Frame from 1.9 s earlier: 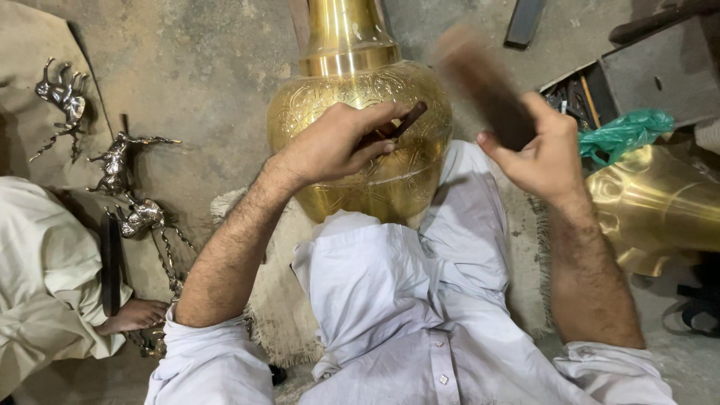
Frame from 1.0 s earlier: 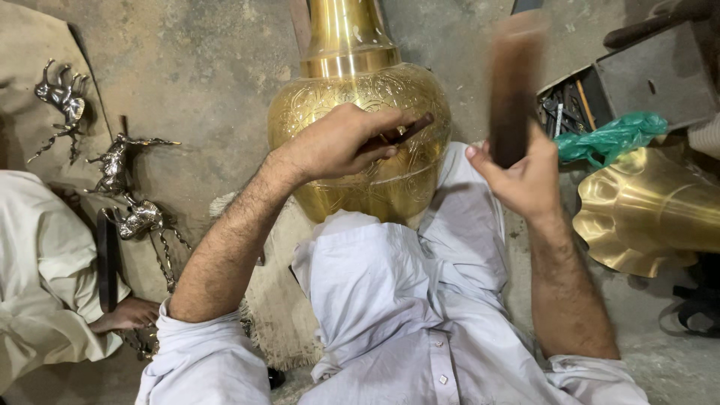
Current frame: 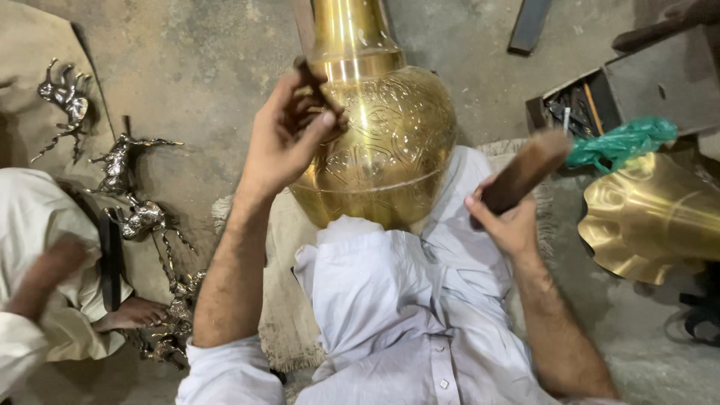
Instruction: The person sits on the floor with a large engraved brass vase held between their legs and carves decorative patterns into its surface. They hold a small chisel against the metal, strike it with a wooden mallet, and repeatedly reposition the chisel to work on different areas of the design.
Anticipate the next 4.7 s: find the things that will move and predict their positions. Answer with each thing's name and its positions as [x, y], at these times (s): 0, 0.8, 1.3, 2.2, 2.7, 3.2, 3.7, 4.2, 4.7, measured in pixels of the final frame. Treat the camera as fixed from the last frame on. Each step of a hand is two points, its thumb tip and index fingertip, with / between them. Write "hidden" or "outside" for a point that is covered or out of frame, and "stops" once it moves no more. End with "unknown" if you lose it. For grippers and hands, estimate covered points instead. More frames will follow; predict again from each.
wooden mallet stick: [518, 180] [465, 156] [464, 105] [478, 143] [513, 216] [461, 134] [455, 49] [421, 35] [338, 103]
small dark chisel: [318, 92] [396, 122] [406, 127] [426, 147] [425, 177] [371, 108] [373, 111] [356, 116] [340, 146]
left hand: [330, 115]/[325, 78] [391, 151]/[397, 109] [398, 151]/[404, 122] [406, 164]/[425, 143] [402, 181]/[435, 180] [372, 135]/[369, 93] [375, 137]/[369, 105] [365, 140]/[350, 110] [357, 158]/[343, 143]
right hand: [460, 188]/[473, 174] [455, 195]/[474, 178] [482, 147]/[505, 121] [466, 173]/[489, 156] [459, 183]/[495, 170] [453, 170]/[474, 143] [471, 99]/[477, 52] [447, 75]/[444, 30] [418, 72]/[400, 50]

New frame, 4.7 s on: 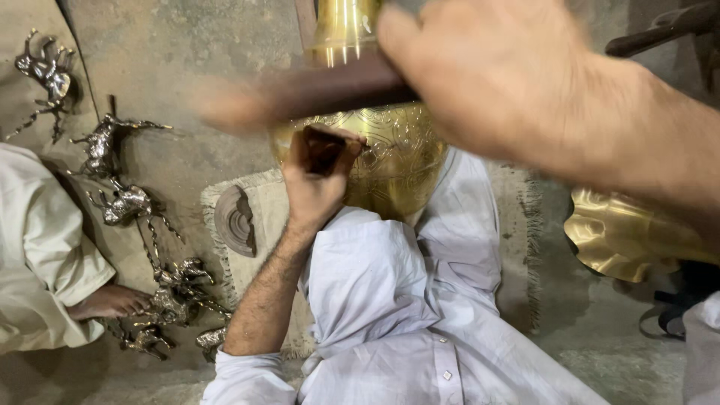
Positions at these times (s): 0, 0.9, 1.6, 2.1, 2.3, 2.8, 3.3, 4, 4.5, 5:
wooden mallet stick: [343, 88] [458, 100] [469, 116] [494, 78] [489, 65] [449, 113] [518, 99] [460, 83] [436, 76] [410, 72]
small dark chisel: [338, 135] [377, 107] [402, 122] [393, 112] [389, 110] [387, 115] [414, 122] [365, 125] [351, 136] [355, 130]
left hand: [354, 148]/[341, 133] [372, 138]/[373, 94] [385, 141]/[405, 104] [382, 137]/[397, 95] [381, 137]/[390, 95] [388, 137]/[396, 98] [400, 145]/[424, 109] [369, 145]/[356, 108] [364, 150]/[344, 123] [359, 144]/[343, 109]
right hand: [425, 59]/[408, 36] [480, 127]/[493, 99] [481, 153]/[503, 129] [489, 130]/[511, 96] [495, 116]/[510, 75] [482, 140]/[494, 115] [485, 148]/[505, 131] [524, 101]/[531, 59] [509, 70]/[505, 45] [490, 82]/[488, 47]

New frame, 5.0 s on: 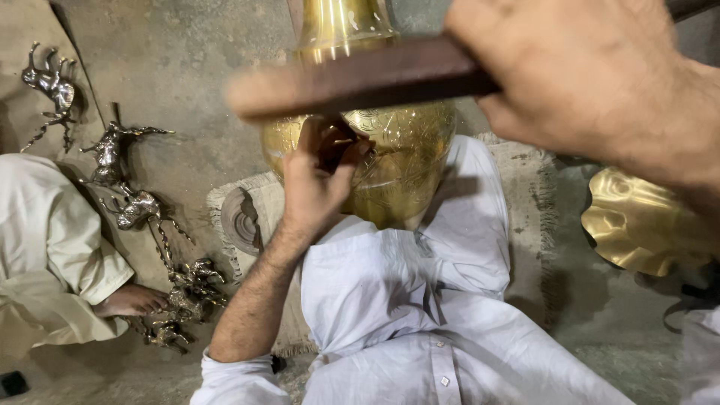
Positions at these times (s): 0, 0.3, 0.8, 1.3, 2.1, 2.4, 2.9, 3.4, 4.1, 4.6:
wooden mallet stick: [399, 73] [434, 65] [493, 128] [498, 144] [553, 110] [517, 105] [443, 54] [372, 49] [374, 31] [500, 87]
small dark chisel: [351, 132] [372, 110] [417, 130] [419, 141] [410, 127] [404, 118] [350, 119] [326, 133] [344, 111] [398, 117]
left hand: [356, 146]/[337, 111] [373, 144]/[365, 106] [397, 151]/[419, 125] [398, 152]/[428, 129] [386, 148]/[420, 116] [387, 144]/[415, 105] [357, 134]/[340, 101] [347, 145]/[319, 122] [349, 137]/[337, 108] [381, 142]/[406, 99]
right hand: [488, 80]/[483, 42] [489, 105]/[514, 63] [483, 171]/[509, 152] [485, 189]/[511, 174] [494, 172]/[516, 157] [512, 161]/[539, 133] [502, 78]/[511, 28] [469, 46]/[435, 2] [474, 70]/[462, 6] [490, 128]/[511, 95]

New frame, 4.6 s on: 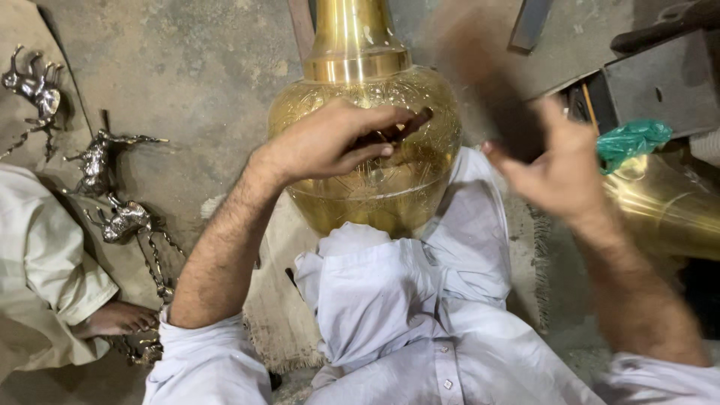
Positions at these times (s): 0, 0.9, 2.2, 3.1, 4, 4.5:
wooden mallet stick: [504, 101] [479, 140] [476, 160] [526, 109] [489, 193] [487, 192]
small dark chisel: [408, 128] [412, 132] [417, 132] [407, 119] [241, 219] [265, 236]
left hand: [390, 153]/[417, 111] [396, 156]/[422, 117] [393, 151]/[427, 112] [394, 145]/[415, 104] [257, 217]/[233, 202] [276, 230]/[279, 220]
right hand: [494, 140]/[514, 109] [477, 179]/[502, 158] [484, 200]/[505, 181] [527, 149]/[553, 133] [452, 204]/[461, 196] [443, 198]/[459, 192]

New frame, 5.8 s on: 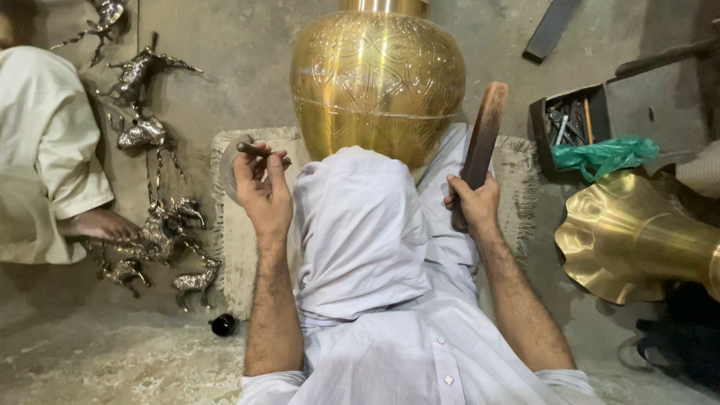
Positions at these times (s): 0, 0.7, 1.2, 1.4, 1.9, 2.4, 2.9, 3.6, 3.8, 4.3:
small dark chisel: [260, 152] [268, 123] [271, 115] [266, 115] [268, 115] [255, 128] [285, 151] [276, 111] [271, 100] [267, 88]
left hand: [276, 143]/[260, 127] [282, 117]/[268, 105] [286, 113]/[272, 101] [282, 115]/[268, 102] [285, 118]/[268, 104] [269, 134]/[263, 122] [290, 161]/[293, 156] [284, 122]/[280, 117] [288, 114]/[277, 103] [283, 106]/[272, 85]

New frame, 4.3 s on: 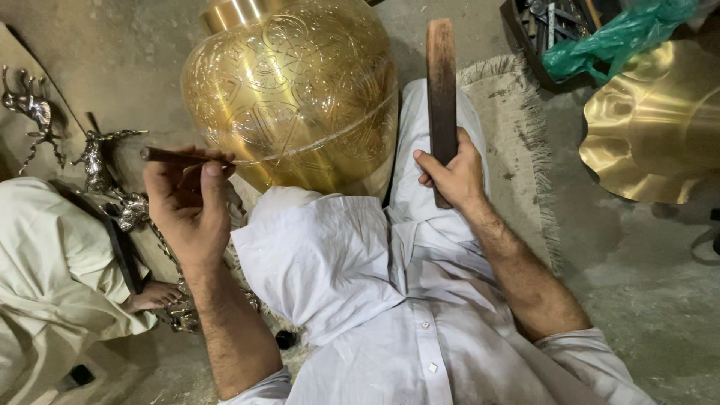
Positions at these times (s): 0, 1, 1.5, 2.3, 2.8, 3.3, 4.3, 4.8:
wooden mallet stick: [442, 113] [453, 103] [421, 132] [500, 195] [433, 201] [483, 195] [421, 72] outside
small dark chisel: [184, 158] [273, 76] [326, 126] [351, 143] [348, 156] [350, 148] [305, 91] [273, 75]
left hand: [211, 165]/[189, 151] [274, 109]/[273, 71] [308, 136]/[343, 116] [314, 148]/[363, 140] [312, 160]/[358, 154] [309, 144]/[358, 140] [293, 121]/[310, 79] [276, 113]/[268, 72]
right hand: [402, 136]/[426, 118] [438, 158]/[464, 100] [421, 174]/[439, 113] [443, 201]/[478, 192] [435, 198]/[455, 183] [441, 198]/[475, 193] [449, 127]/[443, 39] [434, 66]/outside

